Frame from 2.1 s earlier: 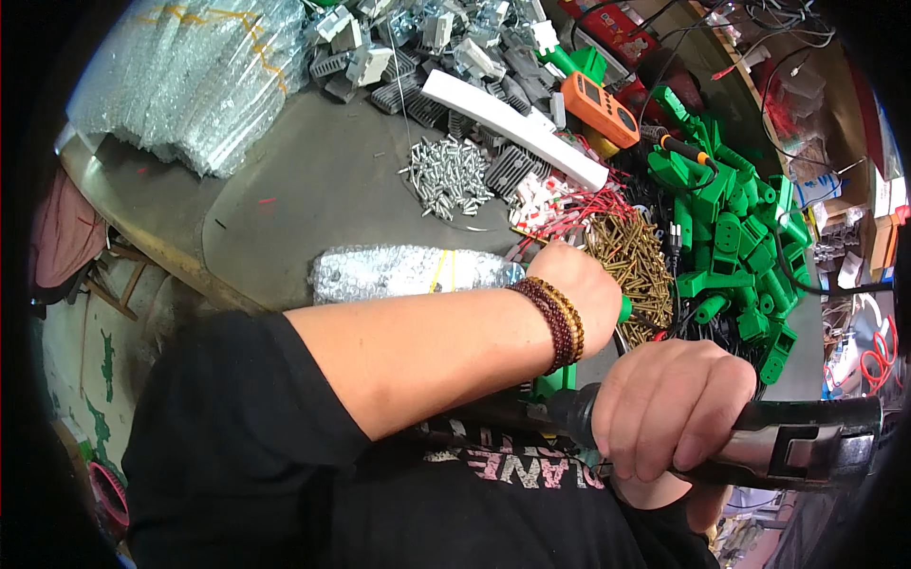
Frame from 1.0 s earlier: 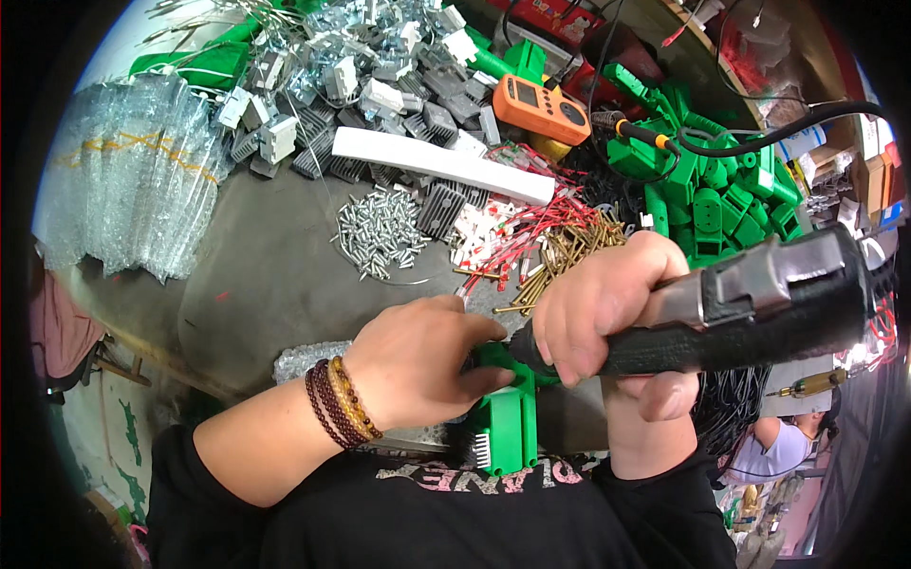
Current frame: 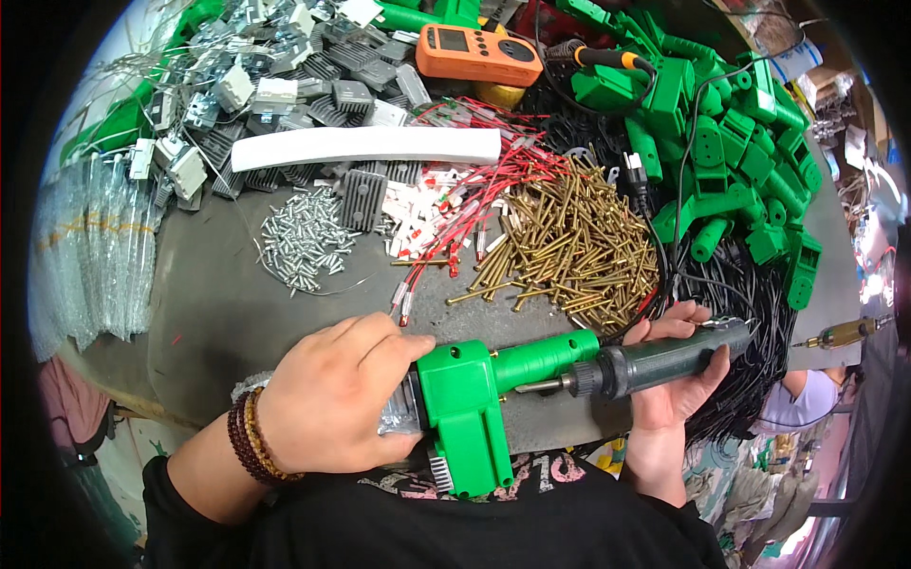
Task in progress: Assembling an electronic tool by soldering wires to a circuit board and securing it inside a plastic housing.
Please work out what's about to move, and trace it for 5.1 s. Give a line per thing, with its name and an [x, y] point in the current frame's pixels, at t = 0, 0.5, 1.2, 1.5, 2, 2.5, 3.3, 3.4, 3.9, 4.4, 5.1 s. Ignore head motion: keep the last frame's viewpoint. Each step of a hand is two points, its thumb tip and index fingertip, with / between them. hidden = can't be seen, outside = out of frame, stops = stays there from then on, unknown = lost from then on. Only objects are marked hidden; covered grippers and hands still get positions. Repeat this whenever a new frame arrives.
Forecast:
black electric screwdriver: [655, 363] [643, 370] [635, 373] [643, 372] [639, 380] [645, 381] [629, 377] [631, 379] [633, 382] [635, 388] [655, 356]
left hand: [406, 431]/[427, 346] [407, 430]/[428, 350] [409, 425]/[428, 345] [414, 426]/[425, 351] [410, 422]/[414, 360] [433, 410]/[428, 347] [440, 397]/[430, 338] [436, 398]/[429, 339] [402, 424]/[431, 353] [407, 423]/[432, 357] [413, 427]/[443, 346]
right hand: [729, 354]/[712, 310] [714, 364]/[702, 319] [709, 383]/[696, 346] [707, 386]/[702, 325] [708, 396]/[698, 360] [710, 406]/[711, 342] [694, 394]/[687, 343] [695, 395]/[689, 343] [698, 401]/[694, 358] [697, 417]/[698, 367] [720, 368]/[718, 325]

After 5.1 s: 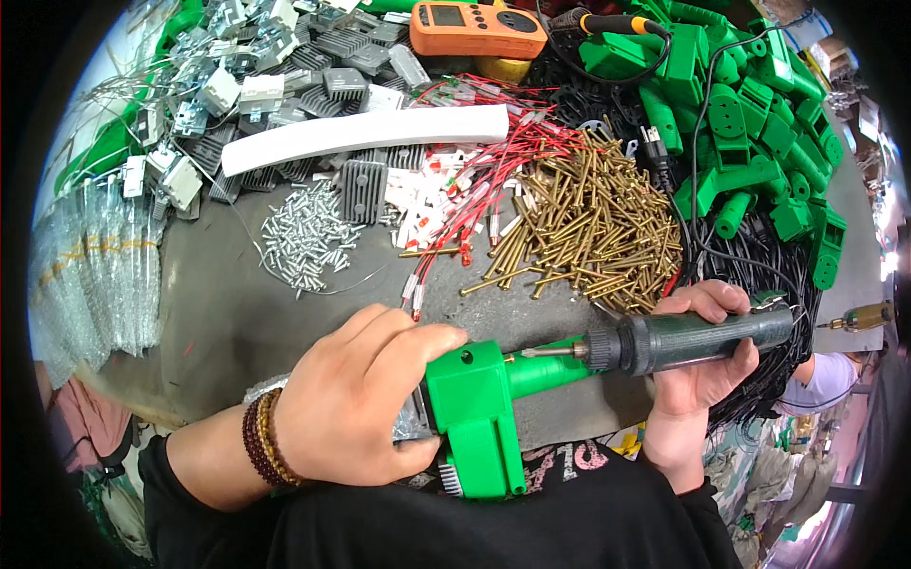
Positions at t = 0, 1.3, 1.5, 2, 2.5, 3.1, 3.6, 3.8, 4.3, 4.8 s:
black electric screwdriver: [683, 341] [676, 325] [673, 323] [675, 323] [674, 315] [669, 315] [764, 338] [782, 254] [755, 248] [755, 248]
assembled green tool with wrapped plate and cord: [460, 393] [461, 392] [462, 391] [462, 392] [461, 388] [457, 388] [448, 383] [446, 379] [462, 483] [249, 450]
left hand: [429, 425]/[456, 340] [431, 424]/[463, 344] [427, 422]/[464, 346] [432, 415]/[425, 345] [450, 393]/[412, 345] [448, 402]/[411, 350] [428, 439]/[404, 338] [379, 442]/[367, 350] [369, 498]/[388, 503] [212, 497]/[176, 427]
right hand: [751, 356]/[749, 307] [746, 333]/[735, 282] [739, 328]/[728, 278] [745, 327]/[727, 251] [736, 315]/[721, 265] [730, 318]/[715, 263] [844, 340]/[835, 276] [804, 237]/[819, 211] [698, 236]/[677, 201] [762, 212]/[752, 176]

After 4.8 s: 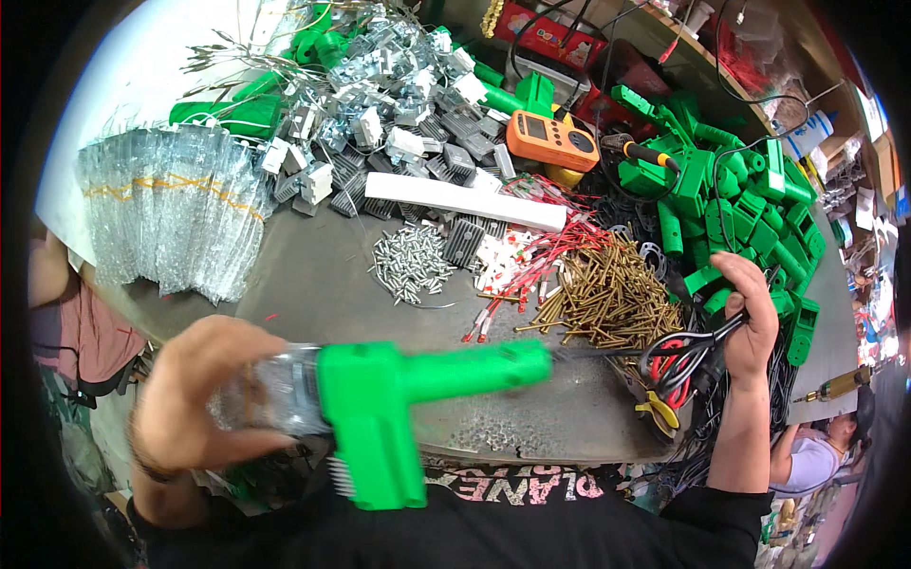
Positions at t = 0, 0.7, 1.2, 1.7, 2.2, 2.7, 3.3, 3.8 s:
assembled green tool with wrapped plate and cord: [356, 388] [226, 428] [227, 432] hidden hidden hidden hidden hidden
bubble-wrapped heating plate with white wires: hidden hidden hidden hidden hidden [416, 406] [394, 402] [398, 399]
black spacer ring: hidden hidden hidden hidden hidden hidden [632, 238] [552, 420]
left hand: [269, 437]/[274, 363] [107, 447]/[134, 450] [252, 424]/[246, 425] [257, 387]/[247, 363] [207, 207]/[181, 202] [406, 440]/[427, 402] [505, 434]/[508, 400] [513, 429]/[526, 410]
right hand: [723, 289]/[716, 264] outside outside [760, 546]/outside [574, 354]/[571, 332] [587, 218]/[594, 215] [639, 243]/[631, 249] [574, 437]/[560, 425]

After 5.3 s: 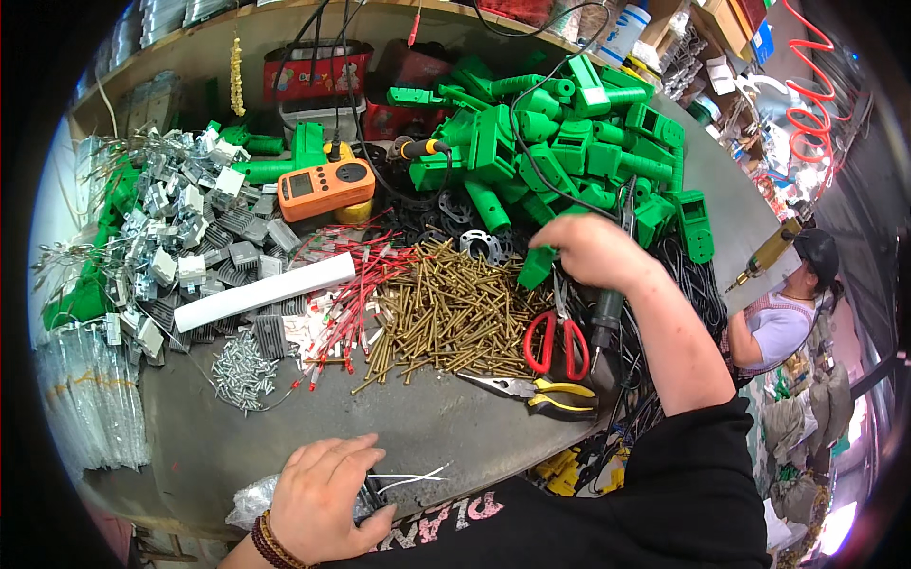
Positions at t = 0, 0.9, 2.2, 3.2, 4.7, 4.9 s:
bubble-wrapped heating plate with white wires: [292, 498] [313, 506] [313, 506] [313, 506] [284, 495] [283, 500]
green plastic handle housing: [544, 259] [528, 236] [261, 454] [323, 492] [401, 454] [393, 457]
long brass screws: hidden hidden [467, 352] [397, 481] hidden hidden
left hand: [389, 510]/[379, 459] [394, 526]/[355, 454] [224, 481]/[216, 420] [336, 531]/[292, 466] [390, 506]/[366, 451] [394, 515]/[359, 445]
right hand: [562, 245]/[534, 232] [618, 308]/[619, 256] [470, 361]/[470, 350] [400, 491]/[399, 472] [480, 459]/[448, 441] [463, 471]/[432, 450]

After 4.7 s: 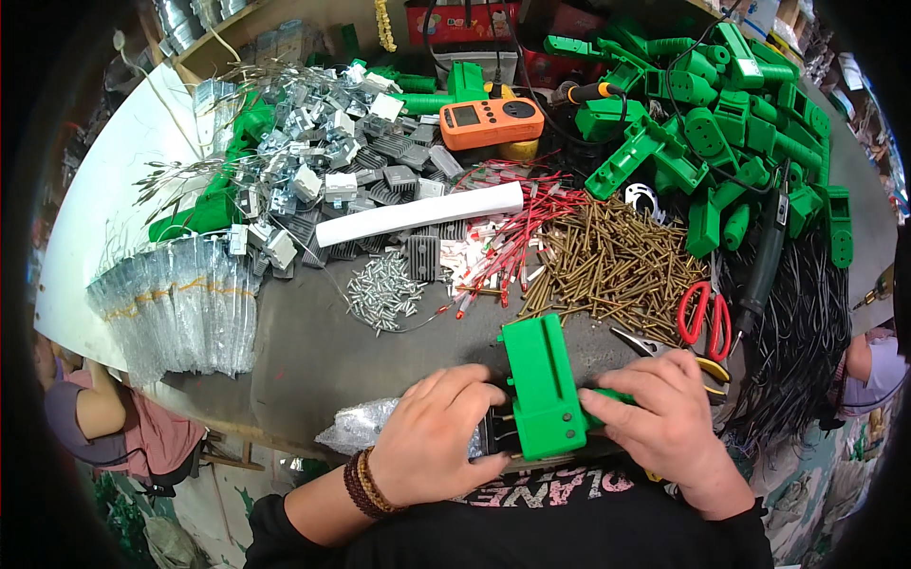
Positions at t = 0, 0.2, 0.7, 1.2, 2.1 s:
black electric screwdriver: [766, 256] [766, 256] [766, 256] [820, 262] [714, 398]
bubble-wrapped heating plate with white wires: [391, 427] [389, 432] [393, 432] [411, 421] [409, 425]
green plastic handle housing: [552, 398] [535, 401] [536, 411] [554, 404] [555, 409]
left hand: [503, 455]/[498, 393] [505, 466]/[493, 386] [548, 453]/[541, 391] [561, 450]/[552, 400] [555, 444]/[556, 395]
right hand: [610, 422]/[588, 396] [587, 432]/[566, 404] [683, 333]/[694, 289] [798, 254]/[819, 235] [771, 394]/[761, 336]

